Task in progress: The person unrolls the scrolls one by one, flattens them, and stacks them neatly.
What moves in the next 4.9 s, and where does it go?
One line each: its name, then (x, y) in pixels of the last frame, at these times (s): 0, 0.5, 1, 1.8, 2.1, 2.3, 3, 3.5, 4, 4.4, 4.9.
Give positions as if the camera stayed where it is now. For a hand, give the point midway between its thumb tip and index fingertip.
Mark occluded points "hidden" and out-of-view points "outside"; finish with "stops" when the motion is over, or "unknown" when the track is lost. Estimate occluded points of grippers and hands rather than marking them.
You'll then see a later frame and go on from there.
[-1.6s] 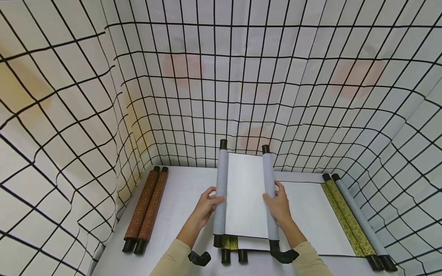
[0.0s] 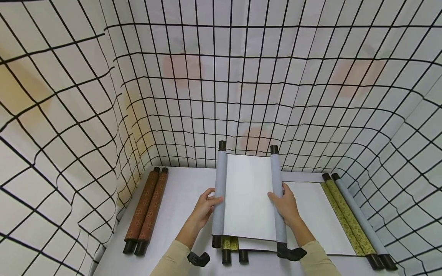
right hand: (277, 186) (278, 185) (280, 187) (283, 186) (283, 187) (282, 187) (284, 188) (286, 188) (290, 187) stops

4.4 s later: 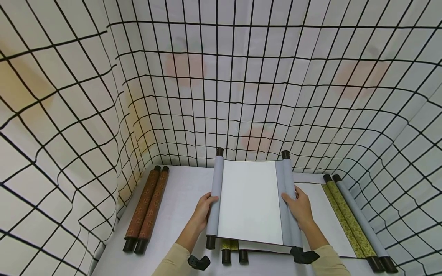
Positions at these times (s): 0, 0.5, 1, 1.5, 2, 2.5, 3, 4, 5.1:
right hand: (290, 188) (292, 189) (293, 189) (294, 188) (294, 188) (295, 189) (296, 189) (296, 188) (302, 190)

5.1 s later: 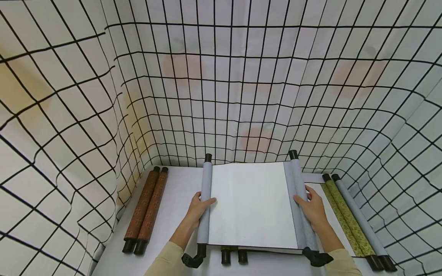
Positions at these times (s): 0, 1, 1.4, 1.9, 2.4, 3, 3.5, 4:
right hand: (301, 189) (310, 191) (313, 191) (313, 191) (317, 192) (320, 192) (322, 192) (325, 192)

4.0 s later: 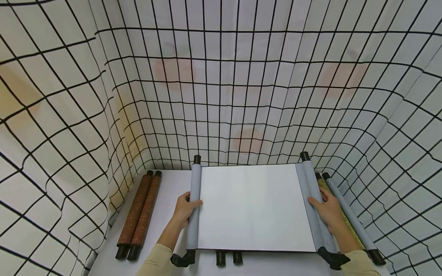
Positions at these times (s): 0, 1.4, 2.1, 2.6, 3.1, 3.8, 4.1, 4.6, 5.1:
gray-blue scroll with white paper: (255, 207) (253, 208) (252, 208) (252, 209) (252, 210) (256, 210) (259, 210) (261, 210) (263, 212)
left hand: (203, 196) (199, 196) (196, 194) (194, 196) (196, 197) (198, 197) (198, 197) (200, 194) (204, 196)
right hand: (315, 191) (317, 191) (319, 191) (318, 191) (320, 192) (324, 193) (327, 192) (328, 195) (327, 197)

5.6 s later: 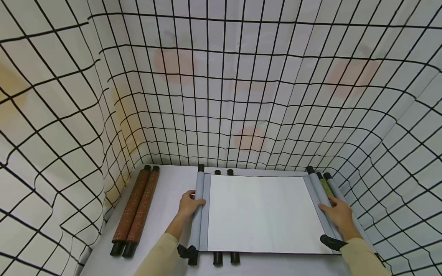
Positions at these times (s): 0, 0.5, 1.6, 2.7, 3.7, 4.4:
left hand: (205, 196) (207, 195) (213, 199) (206, 194) (184, 187) (164, 189)
right hand: (327, 199) (325, 203) (328, 202) (324, 197) (265, 178) (237, 177)

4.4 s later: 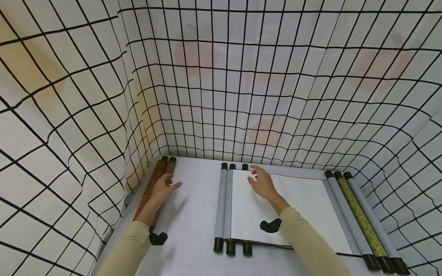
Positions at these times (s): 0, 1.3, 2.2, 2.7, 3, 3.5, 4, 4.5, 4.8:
red-brown patterned scroll: (156, 192) (156, 192) (157, 193) (155, 191) (156, 188) (171, 183) (191, 179) (206, 180) (216, 181)
left hand: (181, 179) (153, 185) (153, 191) (154, 189) (155, 186) (170, 181) (190, 179) (205, 182) (214, 183)
right hand: (252, 171) (190, 192) (165, 201) (164, 200) (165, 198) (180, 193) (200, 189) (216, 190) (224, 191)

